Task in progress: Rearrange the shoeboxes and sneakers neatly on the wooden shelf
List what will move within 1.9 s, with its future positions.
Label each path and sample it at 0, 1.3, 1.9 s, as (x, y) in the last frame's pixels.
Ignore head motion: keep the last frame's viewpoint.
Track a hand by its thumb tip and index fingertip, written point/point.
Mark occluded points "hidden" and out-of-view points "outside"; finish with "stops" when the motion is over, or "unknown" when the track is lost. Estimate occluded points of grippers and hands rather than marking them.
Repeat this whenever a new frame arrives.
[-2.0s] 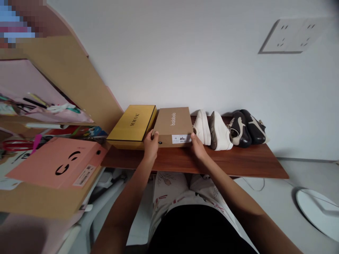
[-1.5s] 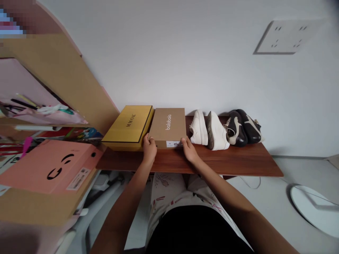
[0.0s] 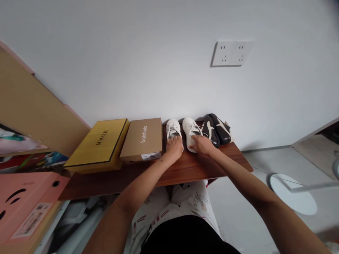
left hand: (182, 149)/(180, 142) (210, 146)/(204, 135) (215, 144)/(212, 138)
right hand: (190, 147)/(193, 142) (224, 132)/(228, 133) (220, 140)/(223, 138)

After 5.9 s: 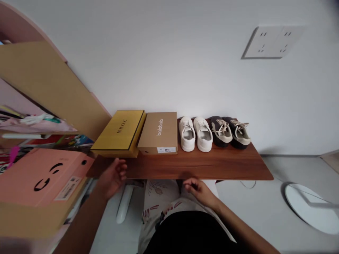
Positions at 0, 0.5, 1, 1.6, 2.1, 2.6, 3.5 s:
yellow shoebox: (120, 133) (121, 131) (97, 124) (119, 132) stops
left hand: (118, 161)/(122, 164) (112, 143)/(111, 148) (107, 145)/(96, 149) (125, 157)/(124, 158) (123, 154)/(120, 155) (194, 149)/(193, 140) (189, 146)/(182, 136)
right hand: (185, 188)/(183, 187) (169, 143)/(164, 149) (157, 139)/(166, 137) (153, 152)/(151, 152) (149, 154)/(148, 149) (200, 145)/(207, 138) (216, 153)/(223, 148)

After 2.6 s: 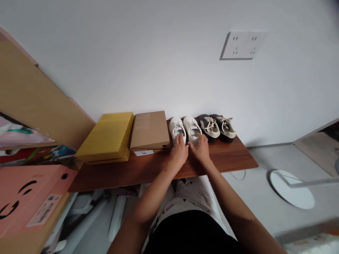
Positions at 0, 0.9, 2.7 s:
left hand: (186, 147)/(184, 139) (181, 145)/(174, 136) (141, 155)/(139, 147)
right hand: (191, 143)/(198, 135) (207, 148)/(213, 143) (199, 138)/(201, 132)

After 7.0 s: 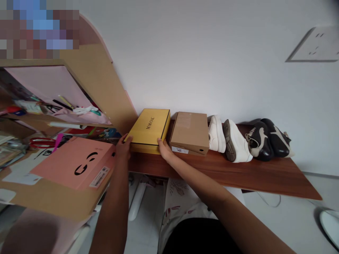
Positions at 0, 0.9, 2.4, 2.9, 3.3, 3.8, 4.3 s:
left hand: (132, 137)/(128, 135) (178, 148)/(175, 144) unknown
right hand: (159, 138)/(162, 139) (203, 137)/(206, 131) (201, 131)/(205, 121) (206, 141)/(204, 137) (202, 147)/(199, 143) (223, 157)/(220, 151) (240, 158)/(244, 153)

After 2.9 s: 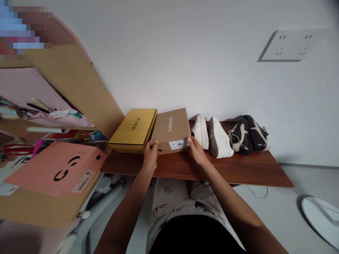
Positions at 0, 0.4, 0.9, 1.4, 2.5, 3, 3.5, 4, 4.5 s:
white sneaker: (219, 139) (219, 139) (219, 139) (220, 138) (215, 132) stops
black sneaker with cream laces: (240, 137) (240, 137) (240, 137) (240, 137) (240, 137) (240, 137) (239, 133) (237, 130) (235, 130)
left hand: (156, 141)/(156, 139) (156, 142)/(153, 139) (165, 150)/(155, 140) (206, 145)/(192, 136) (206, 143)/(206, 138) (209, 144)/(209, 136) (248, 153)/(241, 146) (247, 149)/(247, 142) (245, 145)/(246, 142)
right hand: (188, 139)/(188, 135) (185, 145)/(184, 141) (204, 154)/(203, 148) (222, 153)/(227, 149) (215, 148)/(215, 142) (221, 146)/(222, 138) (258, 140)/(261, 145) (256, 145)/(258, 142) (254, 144)/(256, 141)

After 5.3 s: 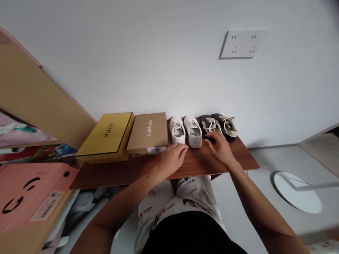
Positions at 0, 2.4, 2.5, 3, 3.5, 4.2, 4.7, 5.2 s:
yellow shoebox: (107, 137) (89, 128) (96, 128) (106, 138) stops
brown cardboard shoebox: (148, 133) (149, 128) (148, 124) (152, 133) stops
white sneaker: (193, 131) (193, 131) (193, 131) (193, 131) (193, 131) (193, 130) (200, 130) (199, 132)
left hand: (185, 151)/(188, 150) (101, 153)/(85, 154) (108, 156)/(94, 156) (116, 163)/(118, 161) (119, 163)/(119, 163) (185, 149)/(184, 138) (181, 137)/(180, 135) (194, 141)/(188, 129)
right hand: (207, 142)/(206, 137) (149, 137)/(156, 139) (144, 142)/(151, 139) (145, 155)/(141, 154) (147, 154)/(144, 152) (192, 142)/(200, 134) (205, 140)/(205, 138) (218, 147)/(222, 144)

